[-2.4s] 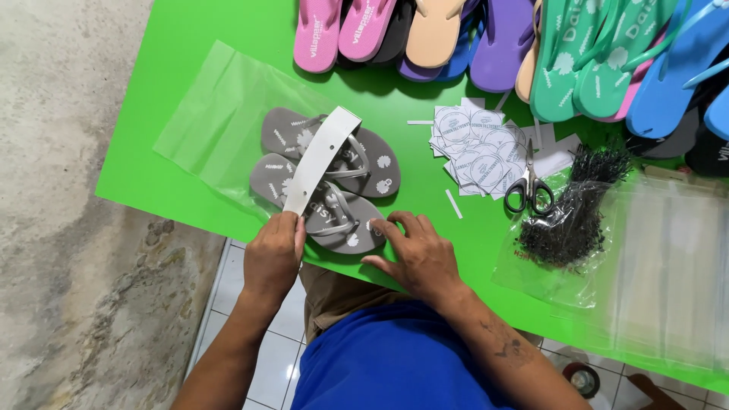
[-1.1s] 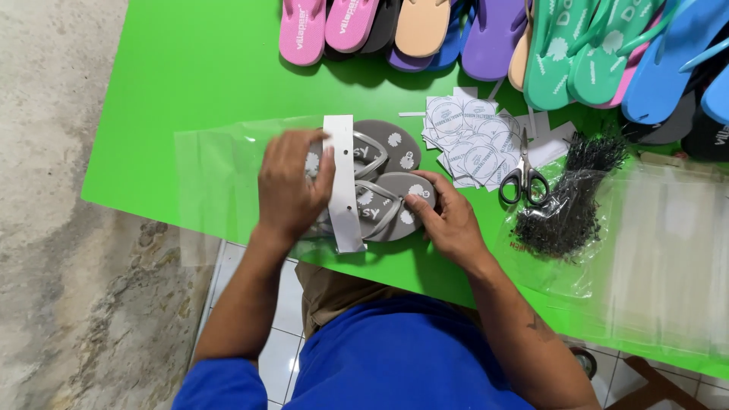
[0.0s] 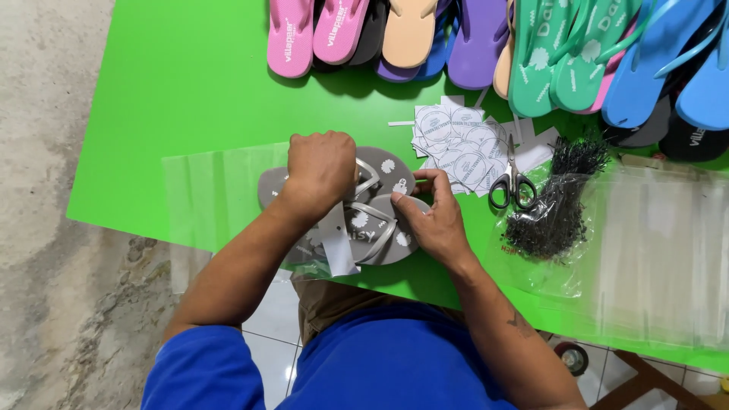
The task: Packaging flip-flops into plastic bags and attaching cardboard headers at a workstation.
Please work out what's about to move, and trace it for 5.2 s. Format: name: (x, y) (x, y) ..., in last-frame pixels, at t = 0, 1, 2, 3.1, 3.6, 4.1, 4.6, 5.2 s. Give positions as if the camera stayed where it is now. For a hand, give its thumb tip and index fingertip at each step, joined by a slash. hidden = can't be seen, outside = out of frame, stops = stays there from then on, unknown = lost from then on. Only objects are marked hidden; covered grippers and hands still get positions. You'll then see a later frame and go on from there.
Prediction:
clear plastic bag with white header: (260, 213) (298, 158) (306, 187) (315, 206) (315, 208) (315, 196) (306, 190) (300, 184)
grey Daisy flip-flop: (359, 232) (329, 216) (318, 202) (312, 237) (309, 236) (305, 226) (298, 221) (284, 215)
grey Daisy flip-flop: (342, 182) (325, 162) (325, 162) (325, 179) (328, 181) (324, 167) (317, 159) (313, 159)
left hand: (347, 165)/(340, 168) (344, 253)/(341, 249) (351, 236)/(325, 226) (330, 175)/(296, 162) (328, 170)/(297, 163) (330, 175)/(303, 162) (327, 175)/(301, 158) (364, 265)/(355, 246)
right hand: (395, 198)/(413, 177) (383, 217)/(386, 216) (391, 206)/(387, 199) (389, 246)/(389, 247) (383, 248)/(386, 245) (372, 251)/(369, 251) (376, 242)/(373, 246) (359, 253)/(375, 213)

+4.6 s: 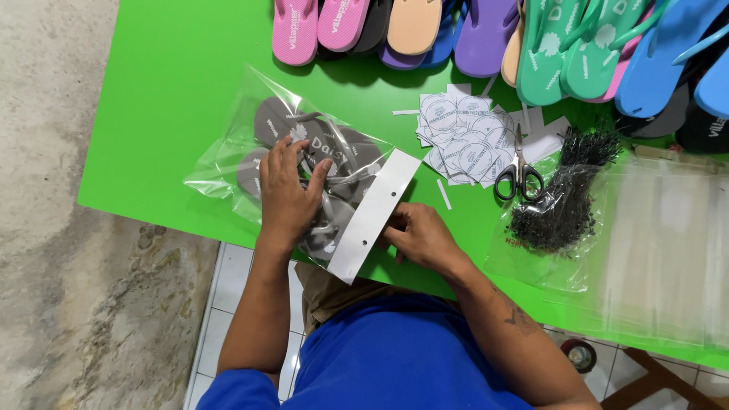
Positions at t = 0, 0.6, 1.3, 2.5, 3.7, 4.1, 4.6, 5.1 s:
clear plastic bag with white header: (308, 177) (303, 171) (279, 148) (282, 167) (314, 174) stops
grey Daisy flip-flop: (302, 208) (288, 203) (264, 176) (300, 206) stops
grey Daisy flip-flop: (319, 145) (316, 146) (297, 121) (281, 132) (296, 150) stops
left hand: (331, 163)/(306, 146) (367, 254)/(358, 235) (335, 215)/(340, 192) (281, 204)/(252, 194) (399, 258)/(366, 216) (448, 264)/(435, 230) (461, 156)/(456, 152) (471, 141)/(458, 143)
right hand: (379, 231)/(377, 235) (362, 242)/(379, 202) (329, 229)/(319, 180) (334, 221)/(318, 173) (466, 171)/(497, 151) (465, 170)/(497, 141) (469, 171)/(497, 147) (473, 172)/(495, 147)

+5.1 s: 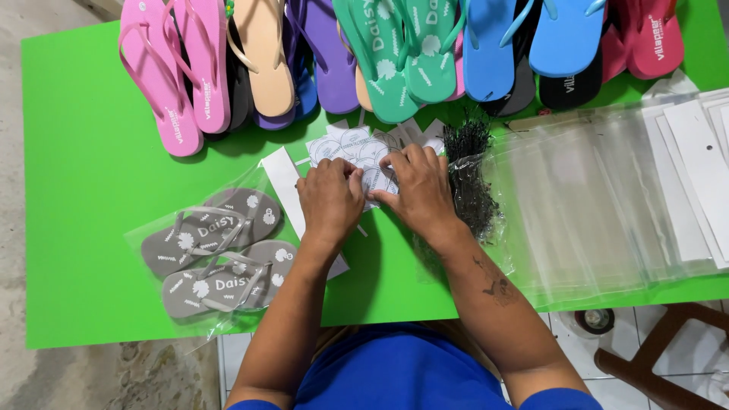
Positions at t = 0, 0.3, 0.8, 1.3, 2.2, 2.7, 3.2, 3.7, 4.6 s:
clear plastic bag with white header: (233, 247) (233, 247) (233, 247) (233, 247) (233, 247) (242, 246) (235, 249) (225, 251) (287, 257)
grey Daisy flip-flop: (230, 281) (230, 281) (230, 281) (230, 281) (230, 281) (235, 281) (243, 279) (244, 279) (326, 269)
grey Daisy flip-flop: (211, 231) (211, 231) (211, 231) (211, 231) (211, 231) (213, 227) (218, 224) (221, 224) (271, 270)
square paper label with round logo: hidden (376, 177) (368, 162) (367, 168) (347, 189) (308, 208) (262, 236) (257, 240) (284, 223)
left hand: (359, 171)/(352, 175) (365, 173)/(358, 176) (349, 161)/(356, 167) (349, 164)/(353, 169) (211, 236)/(210, 224) (179, 254)/(141, 251) (181, 255)/(144, 251) (137, 252)/(123, 245) (184, 277)/(185, 275)
right hand: (376, 195)/(386, 167) (373, 193)/(387, 154) (400, 148)/(384, 153) (382, 154)/(381, 163) (368, 183)/(369, 187) (323, 205)/(323, 210) (281, 219)/(293, 217) (320, 201)/(336, 219) (334, 152)/(365, 138)

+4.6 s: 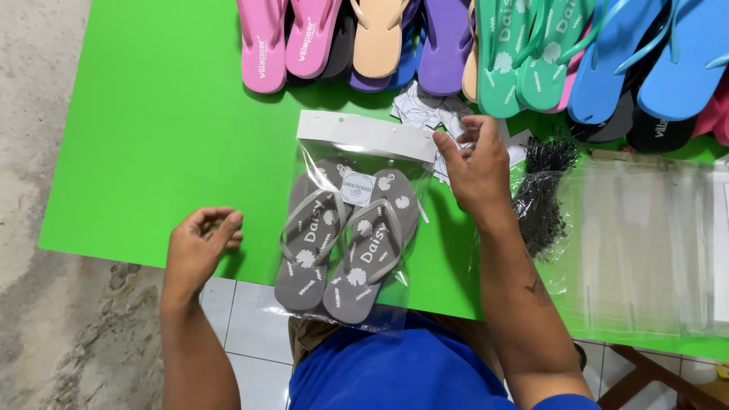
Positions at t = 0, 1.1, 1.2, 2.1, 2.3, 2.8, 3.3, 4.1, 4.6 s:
clear plastic bag with white header: (353, 222) (365, 222) (361, 226) (364, 233) (364, 234) (362, 235) (361, 236) (361, 221) (360, 214)
grey Daisy flip-flop: (371, 246) (388, 243) (385, 249) (388, 258) (388, 259) (390, 261) (390, 262) (390, 244) (386, 237)
grey Daisy flip-flop: (313, 233) (327, 238) (323, 241) (332, 246) (332, 246) (335, 249) (334, 250) (332, 238) (328, 232)
square paper label with round logo: (358, 188) (367, 184) (366, 190) (370, 197) (372, 198) (375, 201) (374, 202) (367, 188) (364, 181)
left hand: (238, 216)/(233, 215) (311, 131)/(314, 148) (324, 129)/(324, 151) (331, 135)/(332, 143) (331, 137)/(333, 144) (336, 143)/(334, 153) (339, 144)/(336, 153) (317, 126)/(321, 132) (323, 134)/(320, 132)
right hand: (436, 130)/(463, 125) (450, 125)/(436, 147) (446, 124)/(432, 144) (418, 137)/(426, 147) (409, 127)/(414, 150) (427, 146)/(410, 152) (427, 162)/(414, 161) (423, 116)/(447, 86) (422, 135)/(431, 133)

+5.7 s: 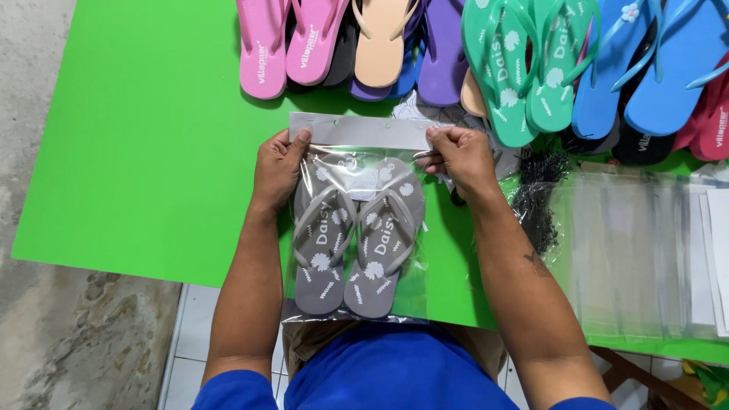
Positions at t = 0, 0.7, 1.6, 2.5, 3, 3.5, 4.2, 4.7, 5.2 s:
clear plastic bag with white header: (359, 219) (358, 220) (358, 219) (360, 219) (355, 224) (344, 230) (188, 222) (121, 119) (144, 8)
grey Daisy flip-flop: (384, 239) (383, 239) (386, 236) (386, 238) (375, 242) (362, 245) (208, 237) (144, 133) (167, 27)
grey Daisy flip-flop: (323, 233) (322, 234) (323, 232) (322, 232) (310, 235) (300, 232) (147, 236) (81, 130) (109, 18)
square paper label with round logo: (362, 183) (357, 182) (361, 181) (362, 183) (357, 190) (351, 191) (190, 189) (125, 82) outside
left hand: (312, 128)/(317, 139) (328, 144)/(312, 137) (276, 166)/(264, 155) (424, 324)/(424, 329) (409, 323)/(407, 328) (334, 310)/(330, 320) (177, 308)/(168, 307) (123, 191)/(104, 197) (141, 79)/(122, 87)
right hand: (429, 129)/(427, 140) (402, 152)/(410, 157) (437, 220)/(437, 212) (414, 138)/(421, 153) (410, 146)/(424, 161) (405, 153)/(425, 172) (388, 197)/(393, 189) (467, 294)/(468, 284) (475, 290)/(479, 283)

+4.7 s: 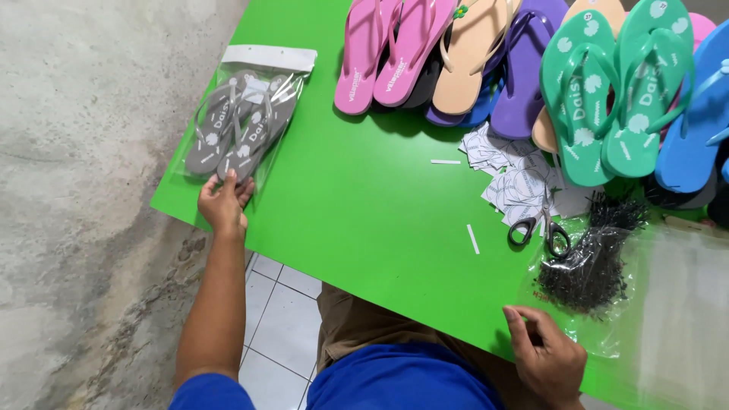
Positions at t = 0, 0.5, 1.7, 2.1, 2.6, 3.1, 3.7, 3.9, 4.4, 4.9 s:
clear plastic bag with white header: (245, 117) (279, 40) stops
grey Daisy flip-flop: (257, 131) (292, 55) stops
grey Daisy flip-flop: (216, 123) (254, 46) stops
square paper label with round logo: (255, 90) (291, 15) (298, 14) stops
pink flip-flop: (362, 51) (362, 51) (362, 51) (370, 34) (367, 38) (351, 202) (318, 200) (341, 186) (353, 192) (347, 181)
pink flip-flop: (412, 46) (412, 46) (412, 46) (421, 38) (409, 32) (388, 193) (388, 187) (388, 187) (388, 187) (414, 208)
left hand: (232, 172)/(217, 176) (264, 91)/(249, 96) (344, 90)/(338, 97) (401, 33)/(370, 39) (379, 32)/(372, 39) (380, 188)/(362, 197) (341, 174)/(326, 181) (361, 159)/(345, 159) (389, 134)/(367, 125) (428, 159)/(414, 150)
right hand: (510, 323)/(513, 314) (520, 323)/(526, 319) (523, 323)/(528, 322) (526, 323)/(529, 323) (528, 320)/(531, 321) (500, 311)/(507, 311) (423, 191)/(436, 168) (423, 195)/(447, 172) (446, 229)/(462, 211) (435, 231)/(463, 205)

